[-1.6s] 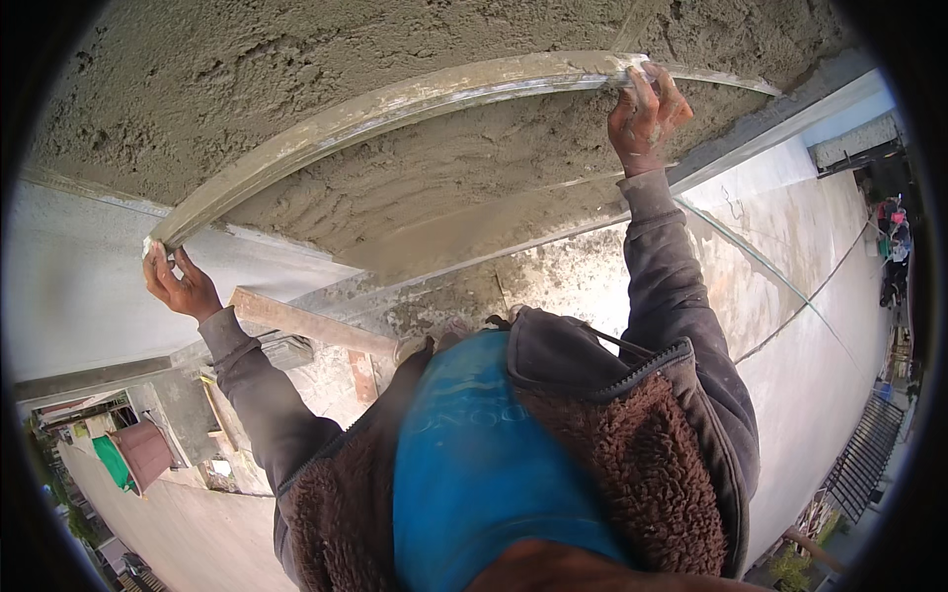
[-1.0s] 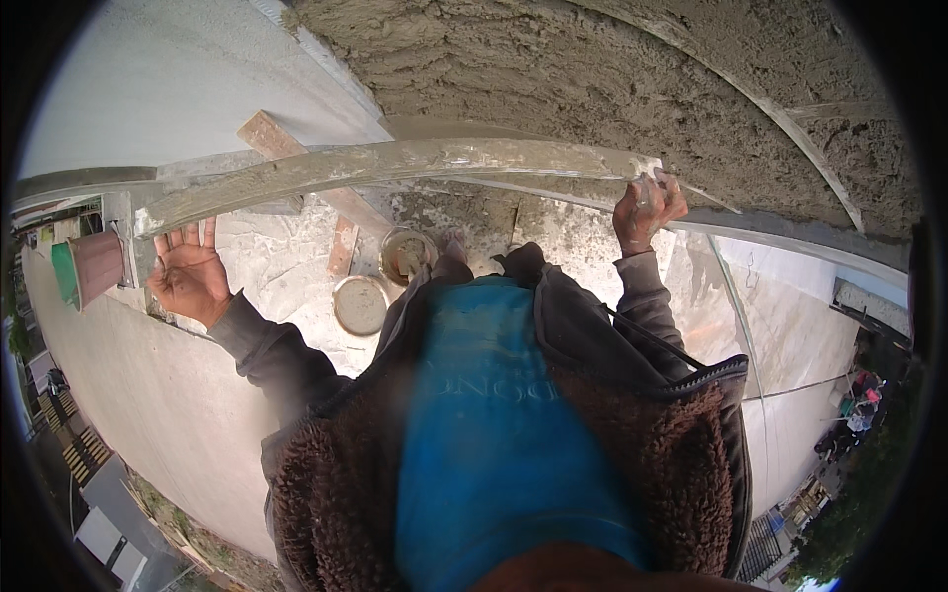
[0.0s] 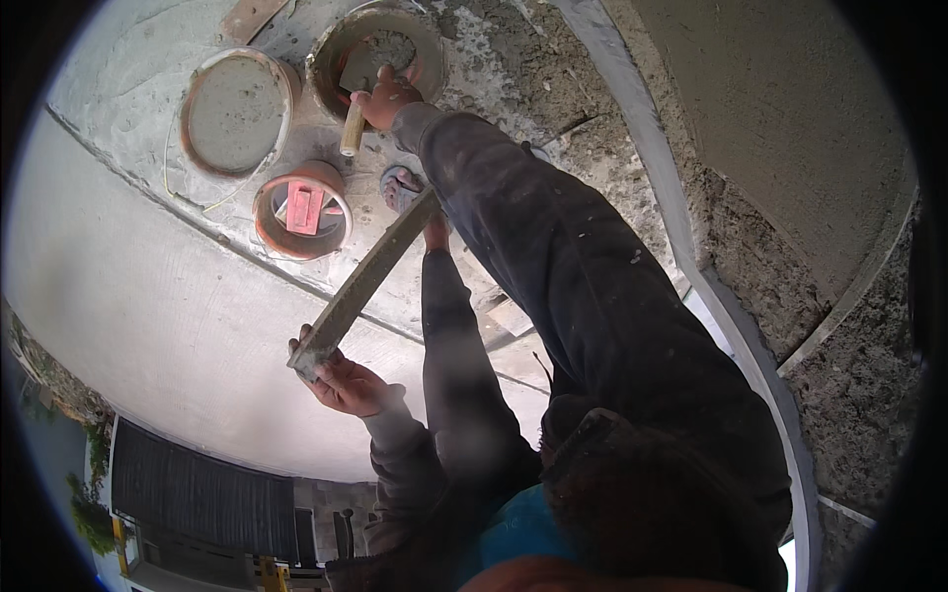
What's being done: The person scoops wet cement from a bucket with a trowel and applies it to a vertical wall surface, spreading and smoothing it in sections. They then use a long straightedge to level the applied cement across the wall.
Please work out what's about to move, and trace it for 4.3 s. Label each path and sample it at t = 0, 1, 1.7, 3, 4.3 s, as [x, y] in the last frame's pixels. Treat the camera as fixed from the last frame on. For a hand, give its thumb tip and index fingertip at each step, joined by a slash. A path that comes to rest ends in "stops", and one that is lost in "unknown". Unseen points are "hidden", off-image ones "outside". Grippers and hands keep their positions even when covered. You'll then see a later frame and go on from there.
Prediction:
long metal straightedge: [367, 277] [319, 305] [281, 199] [250, 234] [224, 248]
wooden-handled trowel: [360, 81] [539, 117] [300, 345] [309, 325] [419, 124]
left hand: [313, 368]/[292, 339] [204, 550]/[176, 508] [222, 350]/[203, 307] [219, 361]/[179, 352] [173, 516]/[151, 503]
right hand: [358, 97]/[389, 74] [513, 196]/[530, 171] [378, 374]/[387, 348] [394, 311]/[394, 283] [439, 185]/[450, 159]

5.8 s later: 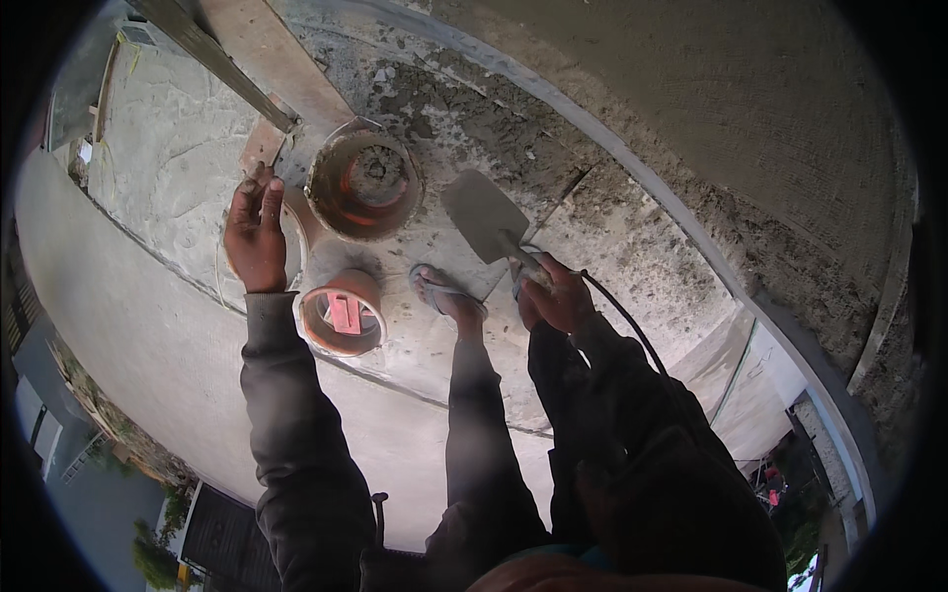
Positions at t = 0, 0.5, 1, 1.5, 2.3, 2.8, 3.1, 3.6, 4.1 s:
wooden-handled trowel: [496, 229] [376, 58] [338, 4] [330, 9] [434, 3] [484, 8] [489, 2] [525, 19] [564, 77]
orange bucket of wet cement: [364, 184] [364, 184] [364, 184] [374, 178] [417, 189] [420, 162] [424, 149] [438, 137] [467, 151]
left hand: [272, 181]/[263, 169] [413, 324]/[410, 316] [371, 235]/[367, 242] [361, 215]/[361, 212] [393, 209]/[394, 193] [395, 181]/[394, 168] [406, 164]/[404, 153] [415, 151]/[411, 143] [445, 167]/[438, 156]
right hand: [525, 279]/[535, 251] [356, 42]/[369, 40] outside/[332, 6] [324, 15]/[329, 18] [432, 25]/[450, 8] [517, 57]/[522, 26] [521, 48]/[525, 21] [555, 64]/[561, 39] [588, 128]/[596, 107]

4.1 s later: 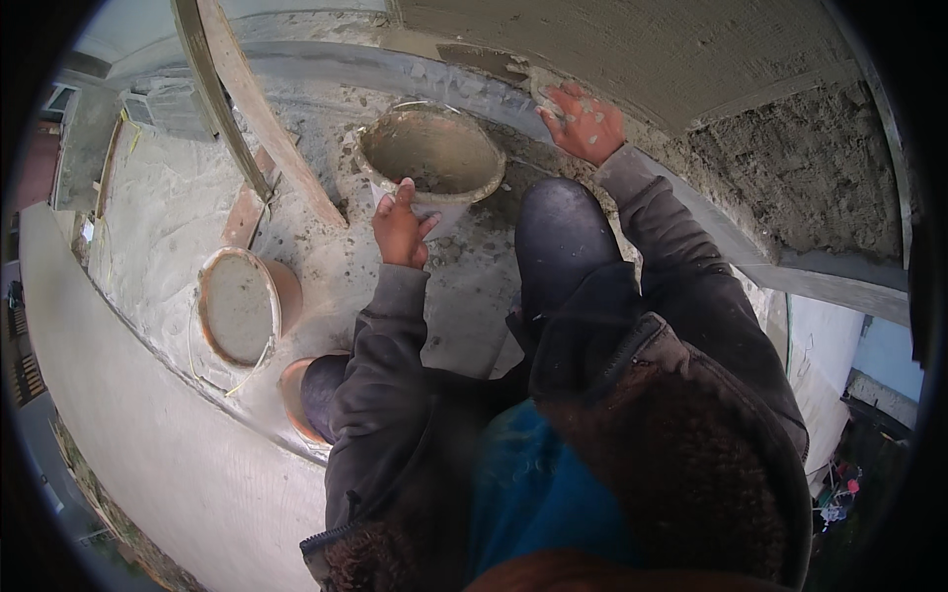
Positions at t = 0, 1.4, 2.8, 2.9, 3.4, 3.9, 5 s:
wooden-handled trowel: [507, 70] [534, 133] [614, 144] [607, 160] [702, 155] [724, 233] [688, 155]
orange bucket of wet cement: [430, 160] [485, 170] [546, 202] [547, 203] [560, 208] [565, 215] [557, 208]
left hand: [410, 180]/[405, 182] [455, 199]/[449, 198] [524, 233]/[510, 235] [528, 234]/[513, 236] [534, 240]/[530, 252] stops
right hand: [545, 113]/[546, 90] [583, 156]/[581, 133] [648, 192]/[655, 172] [649, 203]/[657, 182] [713, 199]/[720, 185] [723, 257]/[721, 258] [702, 196]/[712, 180]

